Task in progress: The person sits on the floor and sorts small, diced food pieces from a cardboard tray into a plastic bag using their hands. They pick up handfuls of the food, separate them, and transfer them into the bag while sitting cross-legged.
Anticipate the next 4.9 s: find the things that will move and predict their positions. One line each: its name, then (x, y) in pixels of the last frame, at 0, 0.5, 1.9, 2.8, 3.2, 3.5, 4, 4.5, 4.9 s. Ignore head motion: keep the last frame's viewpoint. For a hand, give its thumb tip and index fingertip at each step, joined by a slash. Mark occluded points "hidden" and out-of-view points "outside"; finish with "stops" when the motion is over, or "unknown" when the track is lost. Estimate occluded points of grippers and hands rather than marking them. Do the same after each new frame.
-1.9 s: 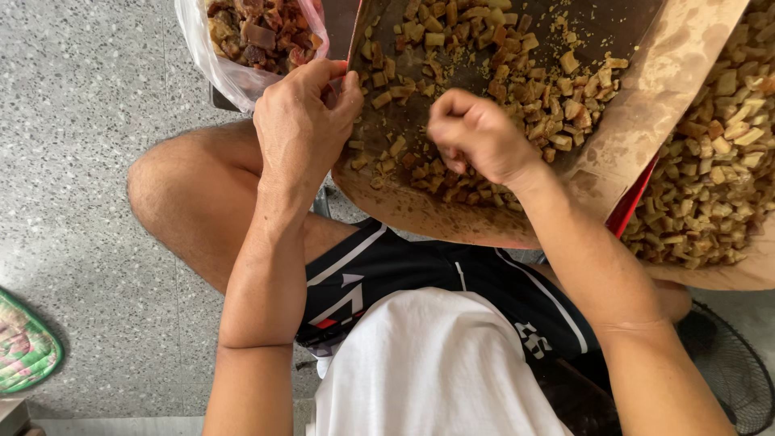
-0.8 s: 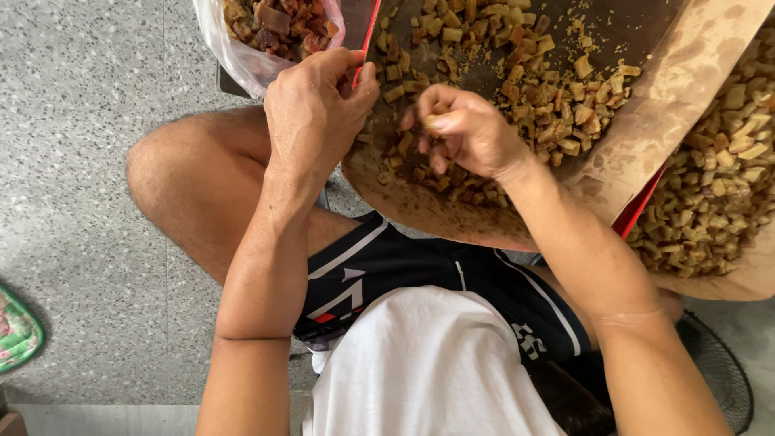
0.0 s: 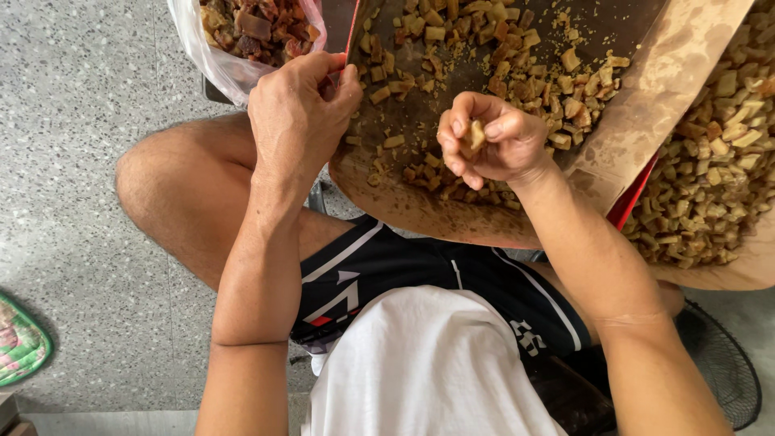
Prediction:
handful of diced golden food pieces: (472, 138) (604, 134) hidden hidden hidden hidden hidden hidden hidden
handful of diced golden food pieces: hidden hidden hidden hidden (538, 56) (543, 71) (587, 64) (593, 63) (598, 63)
left hand: (351, 68)/(342, 59) (348, 69)/(341, 55) (345, 75)/(337, 67) (341, 74)/(332, 66) (370, 79)/(351, 19) (450, 119)/(461, 96) (439, 85)/(452, 75) (491, 32)/(488, 24) (470, 43)/(472, 41)
right hand: (493, 132)/(472, 133) (645, 113)/(618, 102) (462, 166)/(446, 145) (469, 58)/(477, 31) (554, 53)/(547, 40) (513, 70)/(510, 74) (556, 55)/(565, 54) (504, 73)/(515, 59) (601, 53)/(601, 36)

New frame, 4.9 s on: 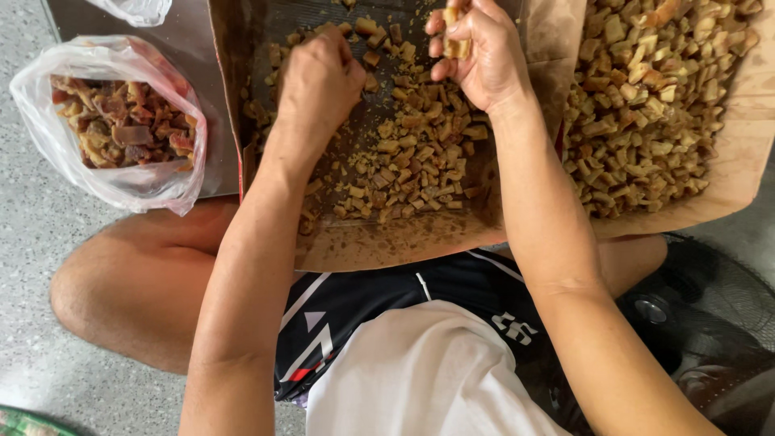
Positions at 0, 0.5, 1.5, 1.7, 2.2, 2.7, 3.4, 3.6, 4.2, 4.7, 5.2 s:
handful of diced golden food pieces: (455, 39) (480, 47) (536, 67) (684, 62) hidden hidden hidden hidden hidden hidden hidden
handful of diced golden food pieces: hidden hidden hidden hidden hidden hidden (427, 28) (422, 32) (455, 8) (452, 126) (458, 93)
small brown diced food pieces: hidden hidden hidden hidden hidden hidden (368, 106) (350, 105) (340, 112) (333, 117) (337, 129)
left hand: (345, 59)/(346, 57) outside/(338, 13) (336, 124)/(344, 107) (327, 146)/(331, 134) (341, 147)/(330, 148) (356, 72)/(355, 51) (363, 111)/(371, 98) (340, 108)/(357, 89) (321, 105)/(347, 88) (314, 108)/(339, 90) (317, 113)/(343, 96)
right hand: (453, 29)/(447, 14) (396, 34)/(402, 29) (565, 32)/(547, 48) (732, 34)/(706, 26) (408, 43)/(400, 34) (435, 2)/outside (433, 19)/(421, 6) (431, 21)/(418, 7) (472, 12)/outside (482, 126)/(428, 91) (471, 86)/(444, 97)

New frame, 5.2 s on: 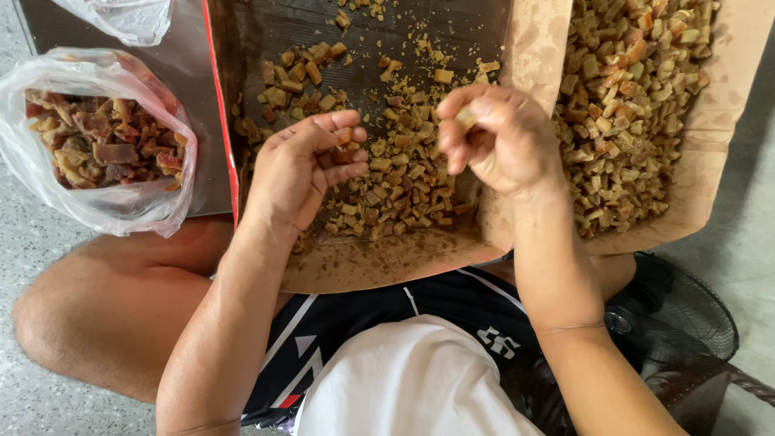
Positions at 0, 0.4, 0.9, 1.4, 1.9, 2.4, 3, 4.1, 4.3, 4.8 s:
handful of diced golden food pieces: (466, 117) (438, 47) (425, 69) (442, 60) (387, 56) hidden hidden (385, 122) (383, 151) (594, 86)
small brown diced food pieces: (345, 148) hidden hidden hidden hidden hidden hidden (317, 138) hidden hidden
left hand: (327, 132)/(352, 116) (376, 183)/(392, 179) (368, 180)/(388, 172) (356, 152)/(380, 169) (359, 172)/(355, 173) (355, 163)/(356, 163) (352, 163)/(354, 163) (331, 153)/(323, 113) (376, 171)/(379, 130) (380, 216)/(387, 205)
right hand: (478, 111)/(453, 121) (416, 54)/(413, 43) (428, 70)/(416, 70) (436, 40)/(423, 48) (377, 67)/(378, 51) (352, 60)/(345, 55) (329, 69)/(344, 60) (410, 100)/(372, 84) (390, 115)/(365, 131) (587, 90)/(601, 77)

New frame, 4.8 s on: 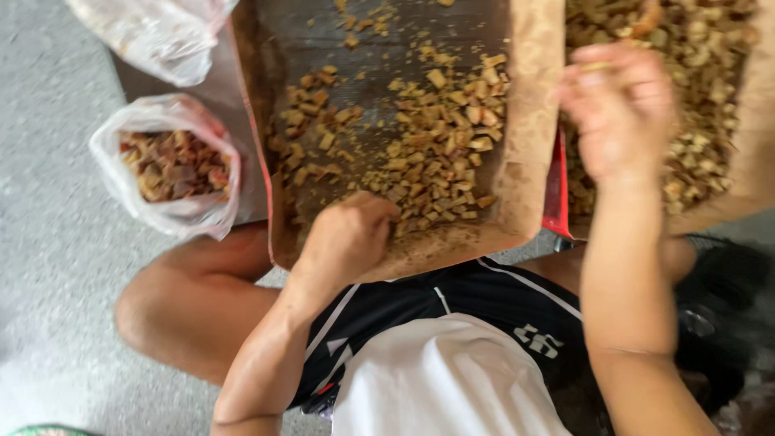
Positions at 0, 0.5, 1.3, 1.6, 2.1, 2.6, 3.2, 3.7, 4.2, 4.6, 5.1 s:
handful of diced golden food pieces: hidden hidden hidden hidden hidden hidden hidden (391, 128) (397, 109) (402, 93) (402, 82)
left hand: (384, 219)/(391, 208) (382, 244)/(382, 244) (322, 234)/(316, 235) (325, 203)/(323, 196) (339, 209)/(340, 200) (338, 207)/(335, 203) stops
right hand: (589, 74)/(601, 60) (379, 174)/(371, 160) (297, 173)/(272, 168) (353, 169)/(351, 173) (365, 104)/(361, 84) (357, 141)/(360, 121) (367, 131)/(358, 126) (372, 120)/(369, 122) (388, 163)/(384, 161) (388, 84)/(381, 82) (388, 65)/(398, 72)

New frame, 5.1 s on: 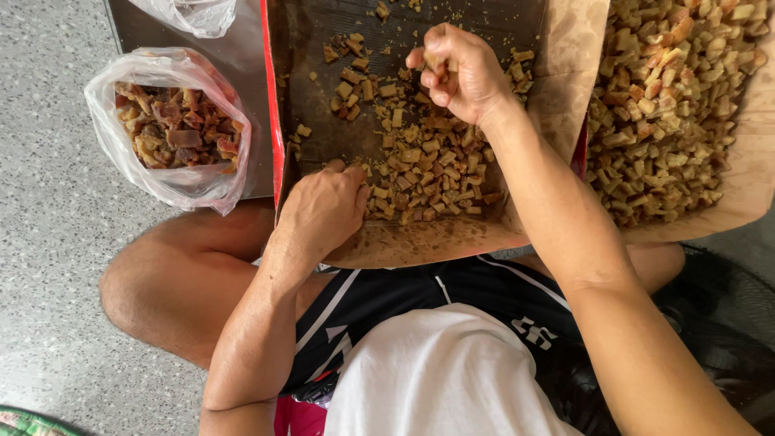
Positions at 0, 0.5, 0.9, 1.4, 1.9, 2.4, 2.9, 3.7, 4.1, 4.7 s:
handful of diced golden food pieces: (437, 65) hidden hidden hidden (463, 132) (628, 106) hidden hidden hidden hidden
left hand: (363, 188)/(353, 184) (363, 188)/(354, 182) (363, 188)/(352, 185) (364, 188)/(354, 185) (369, 192)/(364, 181) (387, 195)/(384, 190) (403, 204)/(391, 203) (369, 223)/(372, 215) (374, 239)/(372, 235) (383, 203)/(371, 202)
right hand: (425, 45)/(434, 54) (401, 88)/(408, 88) (381, 82)/(388, 68) (406, 113)/(397, 111) (478, 120)/(463, 121) (600, 103)/(617, 98) (615, 68)/(623, 50) (319, 119)/(302, 113) (310, 176)/(299, 171) (364, 89)/(337, 68)

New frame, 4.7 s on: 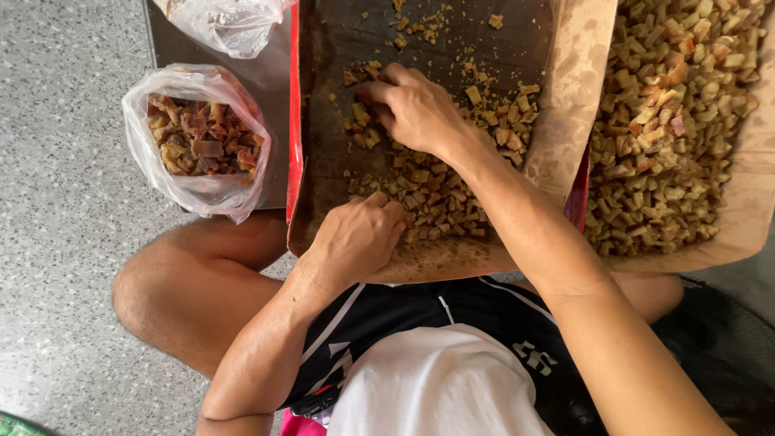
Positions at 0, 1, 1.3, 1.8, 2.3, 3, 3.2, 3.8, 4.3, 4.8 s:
handful of diced golden food pieces: hidden hidden hidden hidden (431, 59) (424, 83) (400, 93) (434, 117) (465, 138) (434, 190)
left hand: (402, 225)/(390, 223) (391, 219)/(382, 217) (391, 219)/(382, 214) (391, 219)/(381, 215) (390, 220)/(380, 216) (387, 219)/(376, 213) (385, 219)/(375, 213) (382, 215)/(373, 212) (379, 213)/(376, 209) (383, 202)/(380, 193)
right hand: (387, 115)/(363, 94) (393, 128)/(394, 112) (417, 95)/(411, 105) (379, 74)/(378, 60) (439, 43)/(418, 41) (434, 71)/(415, 68) (371, 106)/(372, 99) (364, 108)/(377, 99) (457, 131)/(458, 131) (419, 201)/(420, 196)

